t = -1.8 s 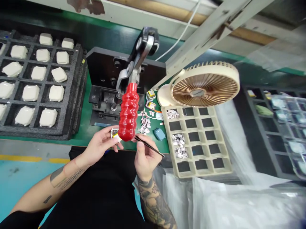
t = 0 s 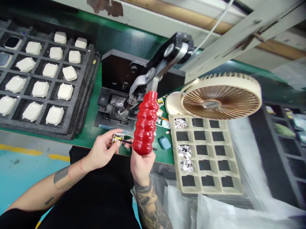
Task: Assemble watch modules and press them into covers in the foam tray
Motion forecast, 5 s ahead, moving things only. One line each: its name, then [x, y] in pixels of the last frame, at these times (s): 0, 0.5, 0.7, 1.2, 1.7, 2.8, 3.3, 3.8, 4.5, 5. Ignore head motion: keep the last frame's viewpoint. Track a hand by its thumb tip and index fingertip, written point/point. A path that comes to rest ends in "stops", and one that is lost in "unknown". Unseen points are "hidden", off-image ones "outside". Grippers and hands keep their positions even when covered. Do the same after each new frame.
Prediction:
black tweezers: [132, 143] [147, 148] [164, 154] [149, 144] [204, 160] [134, 135] stops
watch module with yellow-edged battery: [118, 138] [117, 135] [113, 133] [114, 134] [115, 137] [120, 139] [121, 141] [120, 141] [128, 144] [126, 145]
left hand: [123, 142]/[124, 131] [120, 138]/[120, 126] [116, 134]/[119, 126] [113, 133]/[119, 125] [118, 136]/[118, 125] [121, 140]/[122, 132] [121, 142]/[121, 136] [120, 142]/[119, 137] [126, 144]/[127, 144] [127, 144]/[125, 146]
right hand: [130, 146]/[129, 142] [138, 146]/[137, 142] [167, 152]/[161, 151] [140, 142]/[139, 138] [197, 150]/[186, 152] [168, 141]/[164, 135] [195, 152]/[190, 147] [202, 153]/[194, 149] [136, 142]/[135, 138] [131, 142]/[128, 141]

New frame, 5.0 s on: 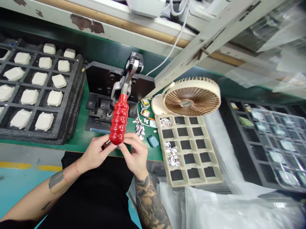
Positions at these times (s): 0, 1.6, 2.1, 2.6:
watch module with yellow-edged battery: [116, 145] hidden hidden [106, 138]
cream watch cover: hidden outside outside [117, 142]
right hand: [120, 141]/[118, 140] outside outside [115, 144]/[118, 137]

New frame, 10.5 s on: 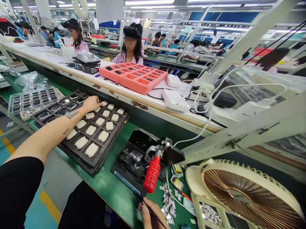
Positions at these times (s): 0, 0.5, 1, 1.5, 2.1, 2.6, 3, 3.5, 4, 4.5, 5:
black tweezers: hidden [148, 209] outside outside outside [159, 223] outside outside [171, 200] [145, 194] [145, 194]
watch module with yellow-edged battery: hidden hidden hidden [136, 201] [137, 204] [140, 204] [138, 198] [135, 191] [133, 195] [134, 198] [135, 200]

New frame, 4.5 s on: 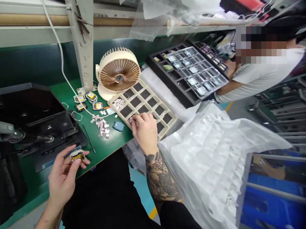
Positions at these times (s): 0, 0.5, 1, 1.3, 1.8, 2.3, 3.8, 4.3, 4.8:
watch module with yellow-edged battery: [77, 156] [78, 157] [85, 159] [83, 157] [81, 157] hidden hidden [78, 157] [76, 155]
cream watch cover: hidden hidden hidden hidden hidden hidden [219, 201] [225, 204] [77, 159]
left hand: [79, 158]/[75, 146] [80, 158]/[77, 151] [87, 160]/[89, 155] [82, 158]/[88, 156] [85, 159]/[89, 158] [78, 159]/[81, 166] unknown
right hand: [132, 120]/[129, 120] [136, 119]/[136, 121] [98, 134]/[96, 133] [91, 146]/[91, 147] [87, 153]/[79, 155] [82, 163]/[70, 155] [221, 211]/[219, 201] [226, 205]/[215, 193] [85, 162]/[74, 159]

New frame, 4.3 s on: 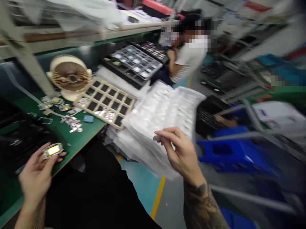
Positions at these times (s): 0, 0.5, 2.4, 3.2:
watch module with yellow-edged battery: [53, 151] [50, 149] [37, 162] [24, 158]
cream watch cover: [157, 137] [46, 146] [37, 160] [23, 157]
left hand: [59, 152]/[51, 143] [55, 149]/[51, 140] [42, 160]/[39, 154] [25, 161]/[20, 151]
right hand: [158, 138]/[151, 133] [56, 148]/[42, 145] outside [48, 145]/[27, 142]

